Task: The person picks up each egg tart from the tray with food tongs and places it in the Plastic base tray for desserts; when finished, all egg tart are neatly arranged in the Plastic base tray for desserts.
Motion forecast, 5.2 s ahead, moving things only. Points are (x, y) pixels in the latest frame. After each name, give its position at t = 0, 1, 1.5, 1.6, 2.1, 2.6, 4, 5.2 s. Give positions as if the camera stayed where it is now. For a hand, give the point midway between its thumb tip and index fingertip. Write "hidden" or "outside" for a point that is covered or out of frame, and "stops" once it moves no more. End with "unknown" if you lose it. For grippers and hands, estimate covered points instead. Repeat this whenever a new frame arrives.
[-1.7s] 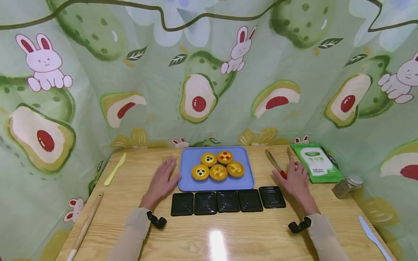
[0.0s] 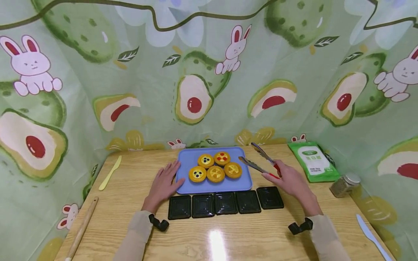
metal tongs with red handle: (263, 162) (248, 176) (248, 176) (248, 177) (248, 177) (249, 177) (230, 181) (201, 203)
egg tart with yellow fruit: (233, 170) (233, 170) (233, 170) (233, 170) (233, 170) (235, 168) (213, 174) (179, 201)
right hand: (267, 169) (256, 183) (254, 182) (254, 182) (254, 183) (256, 182) (238, 187) (208, 205)

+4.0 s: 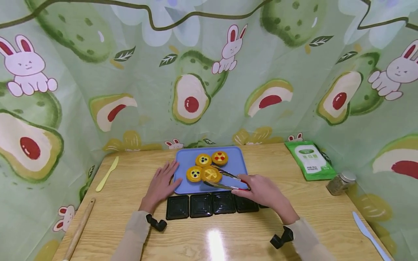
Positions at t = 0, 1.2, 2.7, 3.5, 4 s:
metal tongs with red handle: (228, 181) (198, 203) (205, 180) (234, 161) (234, 164)
egg tart with yellow fruit: (210, 174) (177, 202) stops
right hand: (236, 186) (205, 205) (216, 186) (242, 165) (241, 169)

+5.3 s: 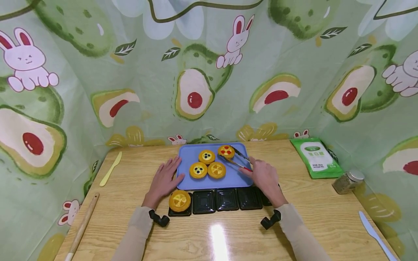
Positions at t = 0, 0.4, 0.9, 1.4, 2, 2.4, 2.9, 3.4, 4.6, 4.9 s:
metal tongs with red handle: (238, 159) (238, 161) (238, 162) (238, 158) (234, 165) (235, 172) (229, 187) (226, 200) (222, 206) (220, 204)
egg tart with red fruit: (227, 152) (226, 153) (226, 154) (225, 149) (217, 154) (217, 162) (210, 178) (206, 192) (203, 200) (203, 200)
right hand: (245, 165) (245, 165) (244, 168) (244, 163) (240, 169) (240, 176) (237, 193) (232, 200) (229, 208) (229, 207)

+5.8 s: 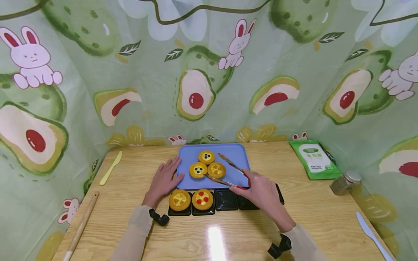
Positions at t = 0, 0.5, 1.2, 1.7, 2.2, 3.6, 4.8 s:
metal tongs with red handle: (230, 175) (229, 177) (229, 179) (228, 180) (228, 179) (231, 177) (239, 180)

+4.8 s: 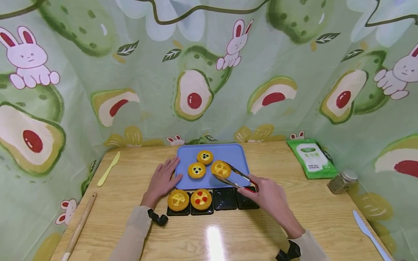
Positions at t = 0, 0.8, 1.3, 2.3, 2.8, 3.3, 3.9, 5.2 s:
metal tongs with red handle: (238, 180) (243, 204) (241, 203) (236, 172) (226, 165) (221, 162) (220, 163) (228, 163)
egg tart with yellow fruit: (221, 170) (225, 195) stops
right hand: (242, 183) (249, 206) (248, 205) (244, 180) (236, 173) (228, 169) (226, 169) (234, 170)

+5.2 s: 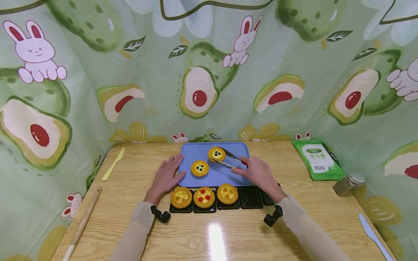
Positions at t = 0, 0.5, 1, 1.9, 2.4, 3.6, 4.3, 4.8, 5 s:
metal tongs with red handle: (232, 162) (237, 166) (247, 170) (264, 191) (268, 205) (263, 196) (239, 182) (224, 173) (221, 171)
egg tart with blueberries: (217, 154) (222, 158) (231, 162) (248, 180) (253, 195) stops
right hand: (238, 169) (242, 173) (254, 180) (270, 197) (273, 211) (272, 209) (250, 194) (237, 183) (232, 180)

